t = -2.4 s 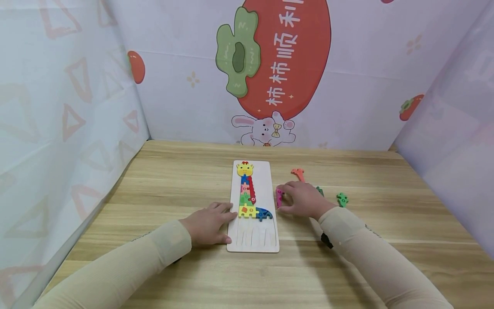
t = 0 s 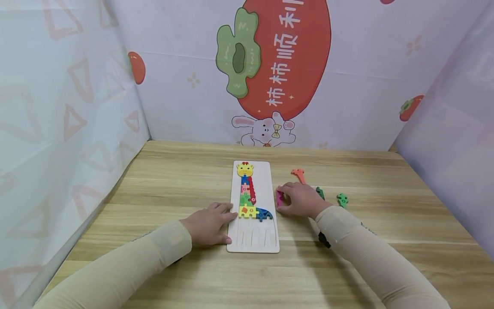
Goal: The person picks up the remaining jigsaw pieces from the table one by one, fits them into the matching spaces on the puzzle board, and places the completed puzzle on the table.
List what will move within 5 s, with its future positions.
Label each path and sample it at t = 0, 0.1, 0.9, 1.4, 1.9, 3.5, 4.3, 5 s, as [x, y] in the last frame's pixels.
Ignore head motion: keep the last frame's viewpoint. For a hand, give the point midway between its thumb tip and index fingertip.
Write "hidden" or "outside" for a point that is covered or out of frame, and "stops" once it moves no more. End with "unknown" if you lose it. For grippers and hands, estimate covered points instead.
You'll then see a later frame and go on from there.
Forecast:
magenta giraffe leg puzzle piece: [279, 199] [279, 199] [279, 196] [278, 194] [277, 193] [271, 197] [267, 199] [262, 203]
right hand: [277, 201] [277, 201] [277, 200] [276, 199] [276, 198] [269, 202] [264, 205] [261, 209]

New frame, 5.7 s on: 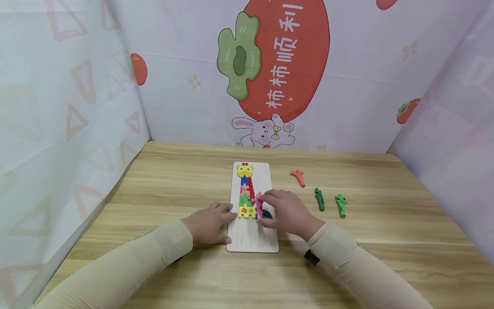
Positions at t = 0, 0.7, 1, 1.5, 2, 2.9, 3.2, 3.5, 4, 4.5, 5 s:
magenta giraffe leg puzzle piece: [259, 206] [255, 211] [254, 213] [252, 215] [249, 217] [245, 223] [244, 225] [243, 226] stops
right hand: [257, 213] [253, 217] [252, 217] [248, 219] [246, 221] [241, 228] [241, 230] [240, 231] [239, 233] stops

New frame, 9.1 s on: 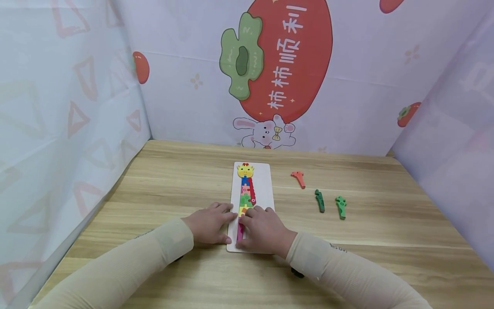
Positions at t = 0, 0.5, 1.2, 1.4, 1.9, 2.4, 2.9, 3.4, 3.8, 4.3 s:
right hand: [236, 238] [237, 236] [242, 225] [242, 223] [246, 219] [251, 219] [258, 218] unknown

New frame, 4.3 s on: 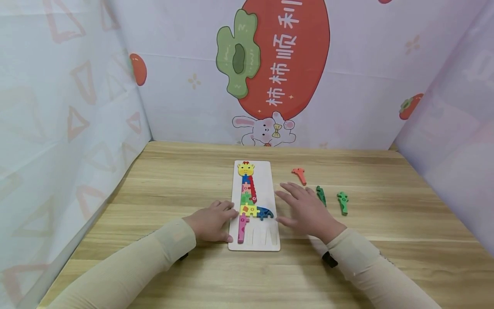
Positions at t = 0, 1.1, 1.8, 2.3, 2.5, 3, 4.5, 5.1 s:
right hand: [276, 208] [288, 203] [294, 203] [300, 202] [301, 202] [307, 202] [321, 203] [326, 203]

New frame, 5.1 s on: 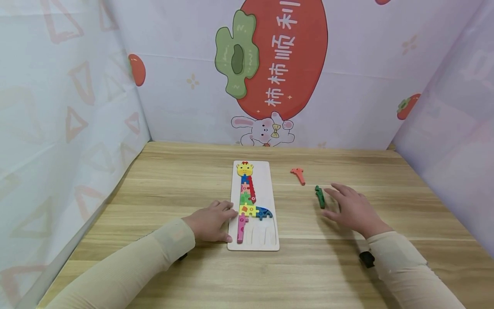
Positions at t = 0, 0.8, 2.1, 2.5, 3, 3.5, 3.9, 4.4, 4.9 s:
right hand: [325, 203] [333, 204] [338, 207] stops

